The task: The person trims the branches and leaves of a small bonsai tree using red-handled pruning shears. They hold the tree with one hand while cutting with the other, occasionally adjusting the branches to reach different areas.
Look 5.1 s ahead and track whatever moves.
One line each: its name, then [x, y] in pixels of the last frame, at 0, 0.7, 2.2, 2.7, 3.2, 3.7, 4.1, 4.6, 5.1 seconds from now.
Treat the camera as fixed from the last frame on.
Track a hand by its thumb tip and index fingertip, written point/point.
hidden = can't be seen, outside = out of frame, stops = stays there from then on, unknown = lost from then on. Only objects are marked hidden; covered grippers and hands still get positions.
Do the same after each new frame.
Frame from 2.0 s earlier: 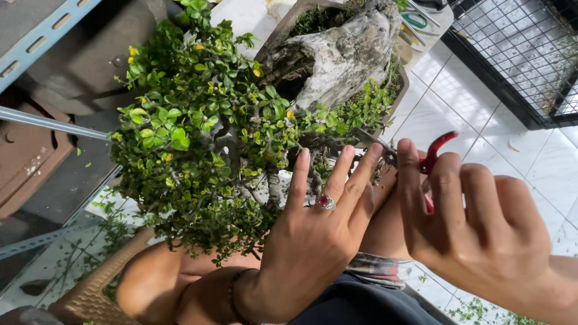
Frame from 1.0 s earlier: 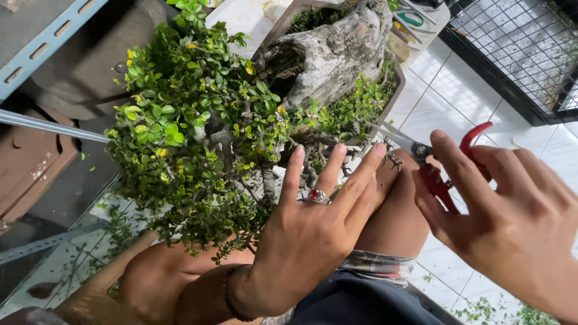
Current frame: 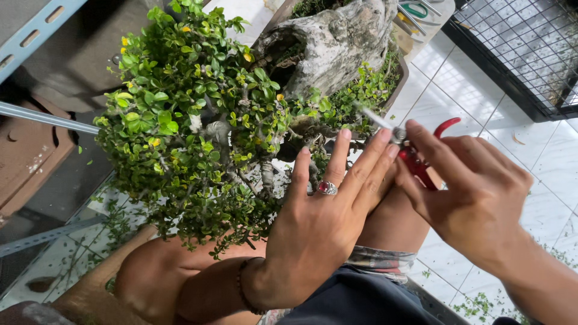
red-handled pruning shears: [409, 143] [408, 143] [421, 136] [420, 134] [420, 133] [427, 140] [413, 138] [404, 134] [418, 138]
left hand: [370, 195]/[392, 147] [368, 193]/[385, 147] [361, 195]/[387, 147] [361, 196]/[386, 148] stops
right hand: [392, 158]/[408, 128] [392, 157]/[404, 124] [414, 151]/[407, 132] [415, 151]/[410, 127] [417, 150]/[410, 131] [418, 158]/[415, 135] [409, 137]/[413, 119] [401, 141]/[402, 116] [408, 147]/[414, 120]

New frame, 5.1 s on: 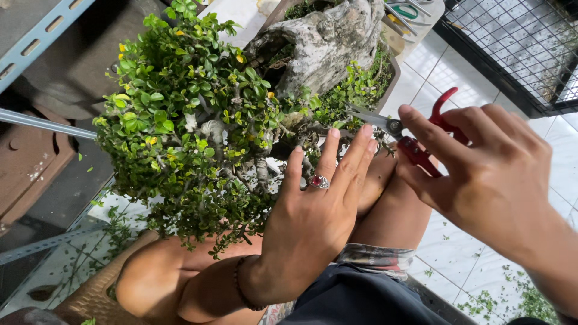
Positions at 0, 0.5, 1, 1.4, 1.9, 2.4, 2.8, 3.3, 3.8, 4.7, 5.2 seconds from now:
red-handled pruning shears: [406, 133] [395, 127] [506, 122] [386, 220] [386, 221] [385, 218] [386, 218] [487, 180] [431, 138] [403, 116] [416, 126]
left hand: [353, 188]/[371, 140] [352, 187]/[369, 141] [416, 243]/[366, 150] [308, 92]/[313, 108] [344, 93]/[336, 113] [339, 107]/[332, 111] [315, 95]/[308, 114] outside [331, 135]/[336, 144] [339, 163]/[363, 120] [354, 172]/[362, 119]
right hand: [397, 141]/[401, 116] [395, 129]/[391, 115] [489, 128]/[494, 130] [378, 224]/[382, 201] [377, 225]/[382, 202] [376, 219]/[382, 201] [376, 219]/[382, 200] [470, 189]/[476, 158] [418, 150]/[432, 120] [397, 135]/[401, 97] [418, 143]/[412, 107]

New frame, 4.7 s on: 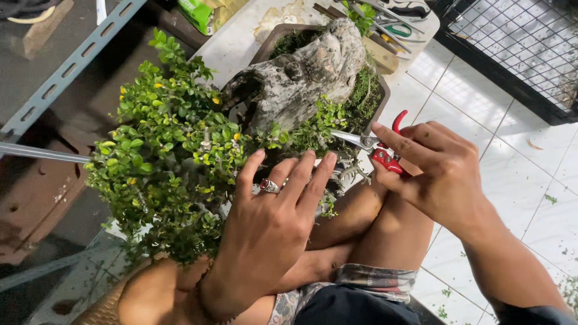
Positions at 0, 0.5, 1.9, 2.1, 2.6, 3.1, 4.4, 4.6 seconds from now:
red-handled pruning shears: [378, 147] [391, 156] [383, 150] [388, 147] [391, 151] [390, 148] [379, 154] [380, 154]
left hand: [310, 197]/[332, 156] [325, 205]/[331, 155] [314, 199]/[331, 157] [311, 199]/[330, 157] [312, 198]/[330, 156] [311, 198]/[330, 158] [320, 204]/[331, 155] [344, 225]/[330, 155]
right hand: [374, 165]/[375, 129] [394, 172]/[386, 138] [383, 167]/[378, 136] [384, 165]/[387, 135] [385, 173]/[389, 135] [387, 169]/[380, 135] [373, 169]/[379, 136] [374, 168]/[380, 138]

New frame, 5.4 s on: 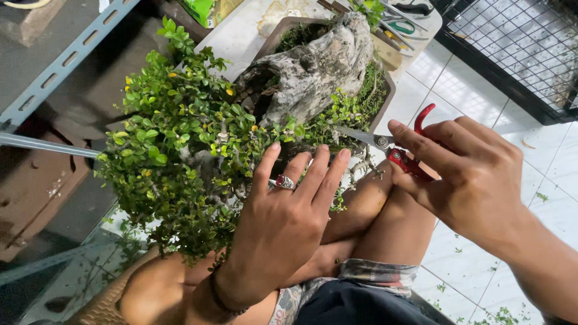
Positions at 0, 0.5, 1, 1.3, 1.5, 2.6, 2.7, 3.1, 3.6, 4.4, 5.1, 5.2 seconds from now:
red-handled pruning shears: [394, 147] [413, 143] [392, 146] [392, 145] [411, 139] [402, 137] [399, 135] [391, 131] [423, 111] [411, 143] [399, 134] [417, 124]
left hand: [328, 195]/[346, 152] [333, 199]/[346, 151] [367, 231]/[345, 149] [358, 218]/[346, 150] [334, 203]/[345, 152] [327, 196]/[345, 153] [328, 196]/[344, 153] [327, 199]/[344, 153] [328, 198]/[344, 152] [333, 200]/[344, 153] [330, 199]/[345, 152] [340, 208]/[344, 152]
right hand: [388, 162]/[390, 130] [402, 161]/[416, 123] [382, 154]/[393, 127] [381, 160]/[392, 128] [398, 153]/[419, 118] [397, 141]/[405, 118] [396, 141]/[402, 119] [383, 138]/[387, 114] [417, 131]/[417, 87] [410, 140]/[416, 126] [402, 130]/[405, 116] [410, 130]/[424, 104]

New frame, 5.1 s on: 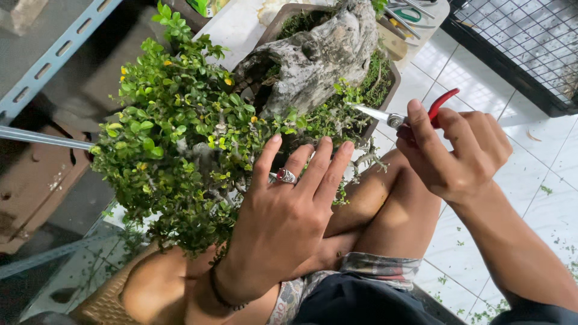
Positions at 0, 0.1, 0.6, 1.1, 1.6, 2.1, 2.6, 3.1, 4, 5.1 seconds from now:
red-handled pruning shears: [405, 125] [424, 115] [421, 110] [418, 108] [420, 103] [416, 97] [446, 114] [394, 143] [383, 139] [384, 135]
left hand: [332, 193]/[348, 144] [343, 202]/[347, 144] [330, 191]/[346, 144] [366, 230]/[347, 142] [343, 200]/[346, 143] [330, 192]/[347, 144] [364, 221]/[346, 144] [331, 191]/[348, 144] [337, 202]/[348, 145] [330, 192]/[345, 146]
right hand: [408, 121]/[411, 106] [417, 121]/[432, 93] [415, 125]/[413, 93] [417, 125]/[414, 97] [417, 114]/[410, 84] [420, 122]/[411, 79] [433, 136]/[432, 105] [387, 157]/[395, 126] [388, 136]/[387, 124] [384, 139]/[383, 112]

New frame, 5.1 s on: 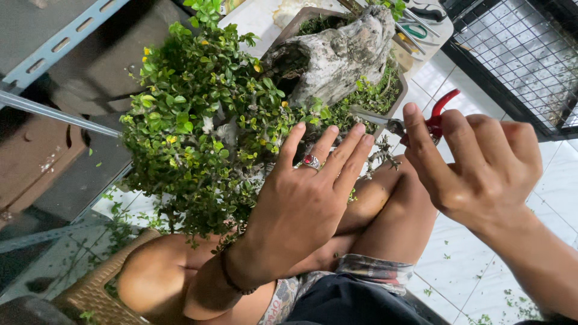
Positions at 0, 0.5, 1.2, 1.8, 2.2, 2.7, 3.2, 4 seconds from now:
red-handled pruning shears: [408, 129] [409, 120] [524, 138] [565, 171] [557, 172] [540, 169] [500, 168] [450, 183]
left hand: [351, 181]/[369, 138] [350, 180]/[371, 139] [340, 167]/[362, 149] [319, 92]/[336, 90] [325, 100]/[336, 84] [308, 89]/[321, 86] [343, 109]/[332, 94] [331, 104]/[326, 95]
right hand: [409, 133]/[409, 108] [434, 91]/[418, 101] [521, 150]/[502, 133] [569, 197]/[538, 173] [563, 195]/[532, 185] [544, 188]/[524, 185] [512, 185]/[481, 168] [464, 195]/[423, 173]

